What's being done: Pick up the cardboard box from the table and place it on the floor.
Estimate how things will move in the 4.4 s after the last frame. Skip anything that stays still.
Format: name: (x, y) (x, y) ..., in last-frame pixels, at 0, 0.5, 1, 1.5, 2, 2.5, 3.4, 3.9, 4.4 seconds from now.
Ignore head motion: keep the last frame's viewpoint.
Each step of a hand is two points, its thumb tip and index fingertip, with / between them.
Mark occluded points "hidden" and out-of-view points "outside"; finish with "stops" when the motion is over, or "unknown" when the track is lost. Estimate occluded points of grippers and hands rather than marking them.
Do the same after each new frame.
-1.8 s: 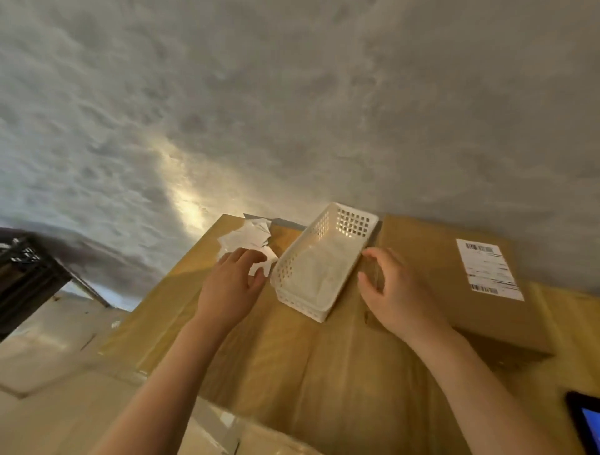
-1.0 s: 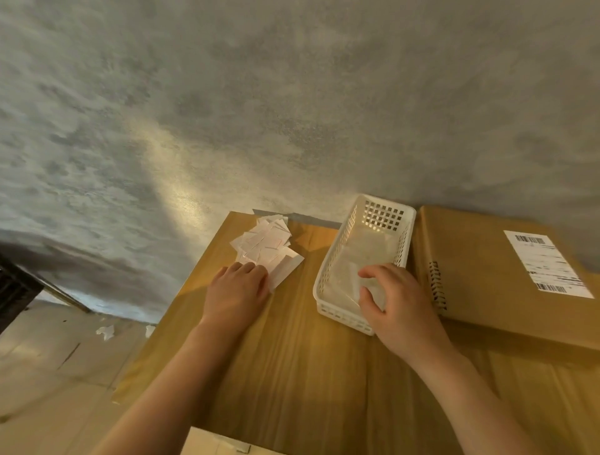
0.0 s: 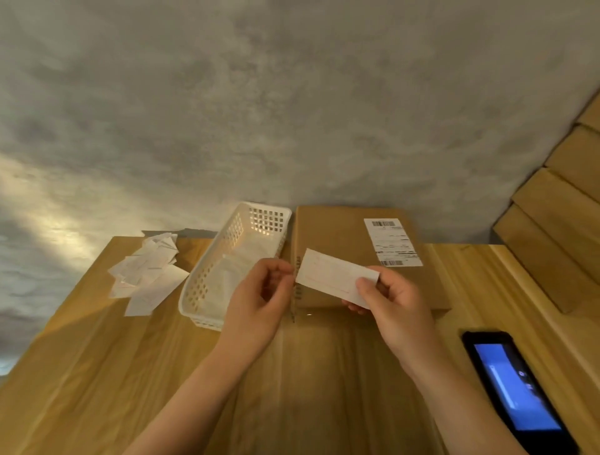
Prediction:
white sticker label: (336, 277) (364, 275) (365, 276) (362, 289) (361, 295) (363, 291) (356, 285) stops
left hand: (291, 278)/(295, 271) (326, 281)/(335, 292) (328, 286)/(339, 293) (362, 293)/(362, 292) (359, 293)/(364, 295) (360, 291)/(363, 295) (360, 298)/(366, 300) (361, 303)/(362, 301) (356, 302)/(358, 303)
right hand: (357, 278)/(350, 271) (392, 276)/(387, 270) (391, 276)/(386, 269) (368, 293)/(365, 288) (371, 295)/(363, 289) (370, 296)/(361, 287) (367, 296)/(363, 294) (363, 297)/(361, 299) (362, 298)/(359, 298)

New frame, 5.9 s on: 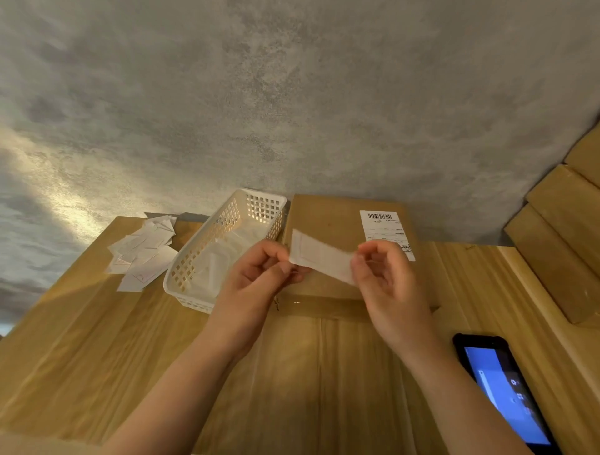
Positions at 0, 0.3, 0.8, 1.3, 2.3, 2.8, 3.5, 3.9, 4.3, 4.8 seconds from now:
white sticker label: (323, 257) (324, 253) (313, 268) (311, 261) (313, 266) (312, 270) (336, 282) stops
left hand: (293, 266)/(296, 267) (279, 261)/(287, 268) (295, 255)/(305, 264) (292, 253)/(301, 256) (294, 255)/(304, 257) (301, 264)/(294, 251) (332, 286)/(335, 277) (331, 288)/(331, 282) (327, 292)/(327, 291) (324, 294)/(324, 293)
right hand: (351, 257)/(351, 253) (357, 268)/(346, 272) (348, 274)/(342, 279) (365, 270)/(359, 271) (354, 291)/(351, 293) (350, 291)/(348, 295) (335, 289)/(334, 293) (333, 290)/(333, 293) (329, 294)/(331, 298) (328, 295)/(328, 298)

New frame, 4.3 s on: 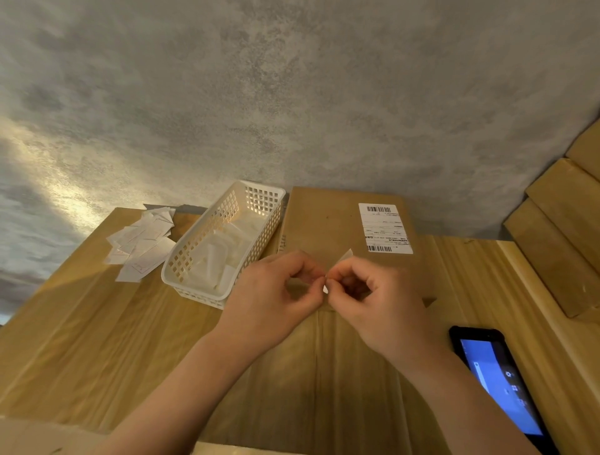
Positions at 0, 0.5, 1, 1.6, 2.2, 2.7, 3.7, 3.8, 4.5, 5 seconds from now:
white sticker label: (332, 274) (330, 272) (326, 283) (269, 266) (127, 226) (160, 227) (239, 246) (253, 229) (335, 268) (335, 269)
translucent label backing paper: hidden hidden hidden (289, 275) (242, 226) (213, 250) hidden hidden hidden hidden
left hand: (323, 282)/(324, 281) (320, 284)/(320, 284) (327, 283)/(324, 282) (255, 266)/(261, 271) (118, 235)/(122, 232) (147, 235)/(146, 231) (235, 252)/(238, 250) (263, 260)/(263, 255) (310, 264)/(316, 255) (308, 266)/(314, 258)
right hand: (325, 284)/(327, 288) (324, 285)/(324, 288) (325, 288)/(322, 290) (300, 269)/(298, 275) (245, 212)/(246, 220) (207, 228)/(225, 226) (248, 227)/(249, 244) (278, 235)/(271, 247) (360, 256)/(356, 269) (357, 259)/(358, 269)

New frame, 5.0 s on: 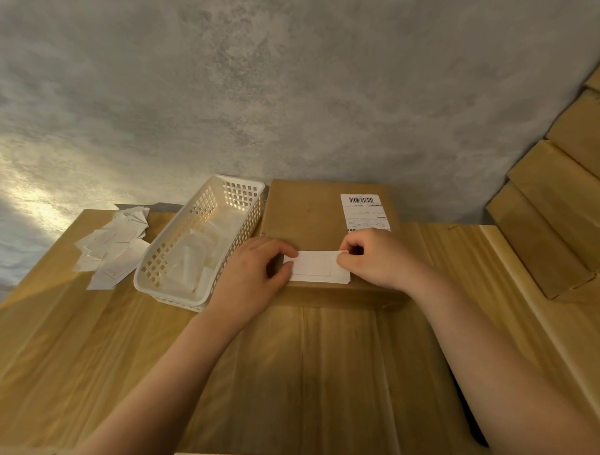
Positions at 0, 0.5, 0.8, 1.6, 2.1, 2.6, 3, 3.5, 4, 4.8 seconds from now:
cardboard box with shipping label: (330, 235) (330, 235) (330, 235) (339, 242) (349, 237) (21, 284) outside outside outside outside
white sticker label: (317, 266) (314, 267) (316, 268) (315, 268) (319, 304) outside outside outside outside outside
left hand: (289, 264)/(295, 256) (303, 271)/(308, 253) (305, 298)/(297, 254) (266, 257)/(267, 249) (238, 245)/(257, 248) outside outside outside outside outside
right hand: (339, 255)/(341, 264) (321, 281)/(322, 253) (328, 300)/(334, 255) (414, 271)/(395, 262) (449, 256)/(416, 249) (166, 262)/(135, 273) outside outside outside outside

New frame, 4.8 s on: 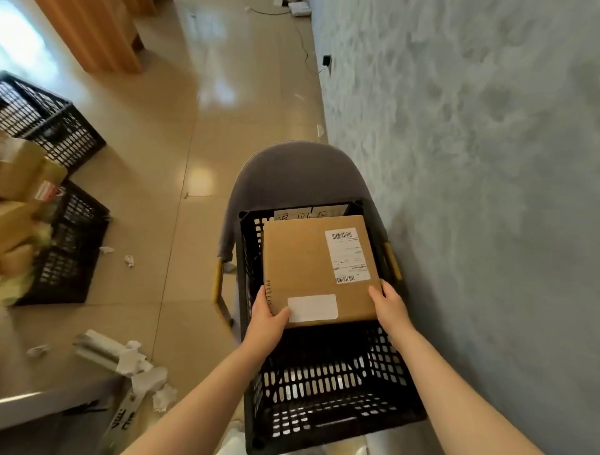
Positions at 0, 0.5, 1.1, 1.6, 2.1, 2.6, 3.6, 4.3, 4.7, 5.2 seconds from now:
cardboard box with shipping label: (320, 270) (309, 261) (306, 261) (306, 261) hidden hidden hidden hidden hidden hidden
left hand: (289, 306)/(266, 283) (290, 297)/(260, 277) (290, 332)/(287, 294) outside unknown
right hand: (371, 285)/(367, 278) (357, 272)/(356, 265) (379, 364)/(394, 337) outside unknown

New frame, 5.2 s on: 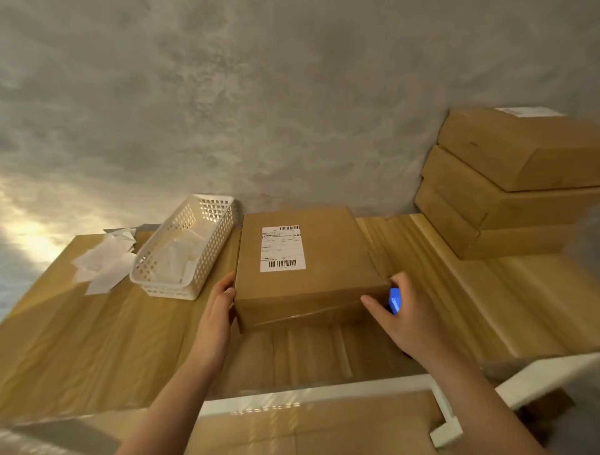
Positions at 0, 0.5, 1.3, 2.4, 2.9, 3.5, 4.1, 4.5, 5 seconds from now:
black handheld barcode scanner: (396, 300) (396, 300) (424, 263) (358, 280) (361, 302) (364, 315) (430, 290) (433, 308) (449, 301)
left hand: (230, 287)/(242, 269) (238, 297)/(243, 277) (239, 300)/(246, 280) (240, 300)/(245, 282) (240, 299)/(246, 281) (240, 299)/(246, 281) (241, 300)/(247, 285) (240, 300)/(248, 284) (199, 310)/(198, 291)
right hand: (365, 299)/(385, 291) (392, 320)/(421, 286) (406, 286)/(434, 247) (347, 302)/(369, 270) (353, 326)/(370, 284) (357, 339)/(370, 288) (413, 312)/(441, 285) (415, 330)/(444, 306) (372, 277)/(375, 257)

